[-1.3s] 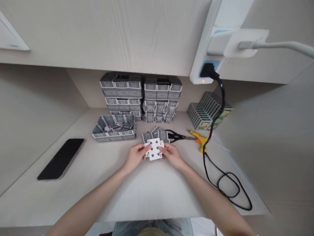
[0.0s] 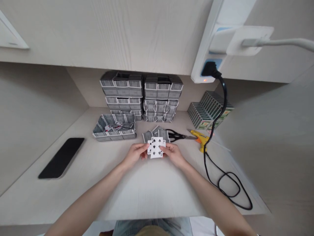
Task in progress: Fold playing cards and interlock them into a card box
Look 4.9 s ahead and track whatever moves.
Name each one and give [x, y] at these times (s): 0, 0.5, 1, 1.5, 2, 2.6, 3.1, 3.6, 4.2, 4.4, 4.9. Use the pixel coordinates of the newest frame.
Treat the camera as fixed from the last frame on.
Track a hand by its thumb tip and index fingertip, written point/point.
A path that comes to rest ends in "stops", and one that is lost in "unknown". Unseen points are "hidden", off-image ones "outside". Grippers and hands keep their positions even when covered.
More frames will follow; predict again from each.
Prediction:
pair of spade playing cards: [156, 147] [157, 148] [156, 149] [154, 151] [157, 149] [157, 149] [157, 151] [156, 151] [155, 154] stops
left hand: [150, 145]/[149, 153] [152, 147]/[152, 153] [154, 147]/[152, 154] [153, 147]/[148, 155] [149, 146]/[150, 157] [153, 150]/[151, 158] [153, 151]/[148, 160] [152, 149]/[148, 153] [151, 149]/[147, 156] stops
right hand: [161, 148]/[158, 149] [160, 148]/[159, 149] [159, 150]/[159, 153] [157, 154]/[156, 154] [159, 151]/[157, 151] [159, 153]/[159, 151] [158, 153]/[158, 153] [157, 154]/[157, 154] [155, 156]/[156, 156] stops

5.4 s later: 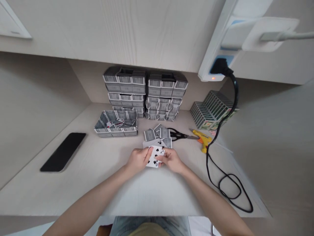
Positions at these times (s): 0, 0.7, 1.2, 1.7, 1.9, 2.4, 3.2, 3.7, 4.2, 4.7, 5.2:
pair of spade playing cards: [155, 156] [157, 151] [156, 152] [156, 152] [156, 152] [156, 151] [156, 148] [159, 152] [159, 150] [158, 150] [160, 152]
left hand: [152, 150]/[149, 158] [152, 148]/[153, 154] [153, 151]/[150, 157] [153, 150]/[149, 157] [153, 150]/[148, 157] [152, 150]/[147, 157] [152, 150]/[151, 153] [156, 155]/[156, 157] [156, 155]/[155, 157] [155, 153]/[154, 155] [157, 156]/[157, 159]
right hand: [155, 159]/[157, 158] [159, 153]/[159, 154] [158, 155]/[158, 155] [158, 155]/[159, 155] [158, 155]/[158, 155] [156, 155]/[158, 154] [162, 148]/[159, 148] [164, 149]/[162, 149] [164, 149]/[161, 145] stops

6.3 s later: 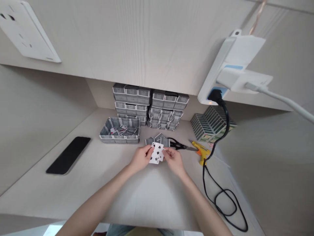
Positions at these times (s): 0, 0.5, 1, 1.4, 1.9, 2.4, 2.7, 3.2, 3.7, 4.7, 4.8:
pair of spade playing cards: [156, 153] [158, 153] [159, 154] [160, 158] [157, 152] [156, 150] [158, 151] [157, 150] [155, 149] [152, 157] [151, 158]
left hand: [154, 149]/[151, 156] [156, 149]/[153, 155] [157, 153]/[155, 159] [158, 156]/[156, 160] [154, 150]/[153, 155] [152, 149]/[152, 154] [155, 152]/[154, 157] [154, 151]/[153, 157] [151, 147]/[152, 152] [160, 155]/[161, 152] [161, 156]/[160, 153]
right hand: [162, 150]/[160, 151] [163, 150]/[160, 150] [166, 151]/[162, 150] [165, 153]/[163, 155] [161, 153]/[159, 154] [162, 153]/[159, 155] [161, 154]/[160, 156] [161, 156]/[160, 157] [166, 149]/[159, 155] [154, 157]/[155, 168] [153, 158]/[154, 168]

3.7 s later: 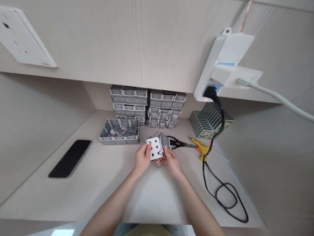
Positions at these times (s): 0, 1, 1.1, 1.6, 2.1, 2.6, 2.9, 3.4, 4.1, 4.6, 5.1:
pair of spade playing cards: [155, 148] [152, 156] [152, 157] [150, 156] [157, 151] [158, 152] [158, 154] [158, 155] [158, 156] stops
left hand: [151, 146]/[152, 151] [160, 154]/[161, 151] [161, 155]/[160, 152] [158, 150]/[158, 152] [154, 147]/[155, 145] [156, 148]/[156, 144] [156, 148]/[156, 144] [154, 149]/[156, 145] [155, 149]/[156, 149] [154, 151]/[156, 150] [154, 151]/[155, 152]
right hand: [166, 147]/[159, 154] [154, 156]/[156, 166] [153, 157]/[155, 167] [153, 159]/[151, 162] [161, 151]/[160, 154] [164, 150]/[164, 148] [163, 150]/[164, 148] [163, 151]/[163, 148] [164, 150]/[164, 150] stops

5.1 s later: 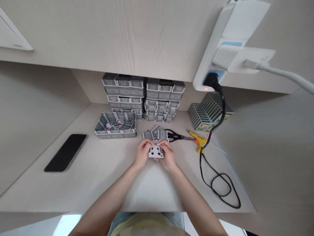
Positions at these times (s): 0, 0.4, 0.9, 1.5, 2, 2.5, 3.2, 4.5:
right hand: [160, 146]/[160, 145] [158, 143]/[156, 149] [157, 147]/[157, 154] [156, 147]/[152, 147] [156, 147]/[154, 152] [155, 146]/[153, 148] [160, 143]/[159, 142] [155, 146]/[155, 143]

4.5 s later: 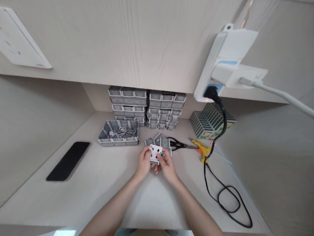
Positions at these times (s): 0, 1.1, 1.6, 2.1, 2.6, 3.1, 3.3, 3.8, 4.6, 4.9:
pair of spade playing cards: [156, 155] [156, 157] [156, 157] [157, 159] [156, 160] stops
left hand: [152, 151]/[153, 151] [153, 151]/[153, 153] [153, 153]/[153, 153] [153, 154]/[153, 154] [152, 154]/[154, 154] [152, 154]/[154, 155] [153, 154]/[155, 156] [155, 151]/[153, 150] [158, 154]/[155, 156] [158, 152]/[155, 156]
right hand: [158, 154]/[158, 151] [160, 153]/[157, 152] [160, 153]/[158, 153] [161, 154]/[159, 155] [160, 155]/[159, 157] [161, 150]/[154, 158] [159, 153]/[153, 160] [159, 154]/[155, 159] [157, 157]/[153, 160] [156, 158]/[152, 158]

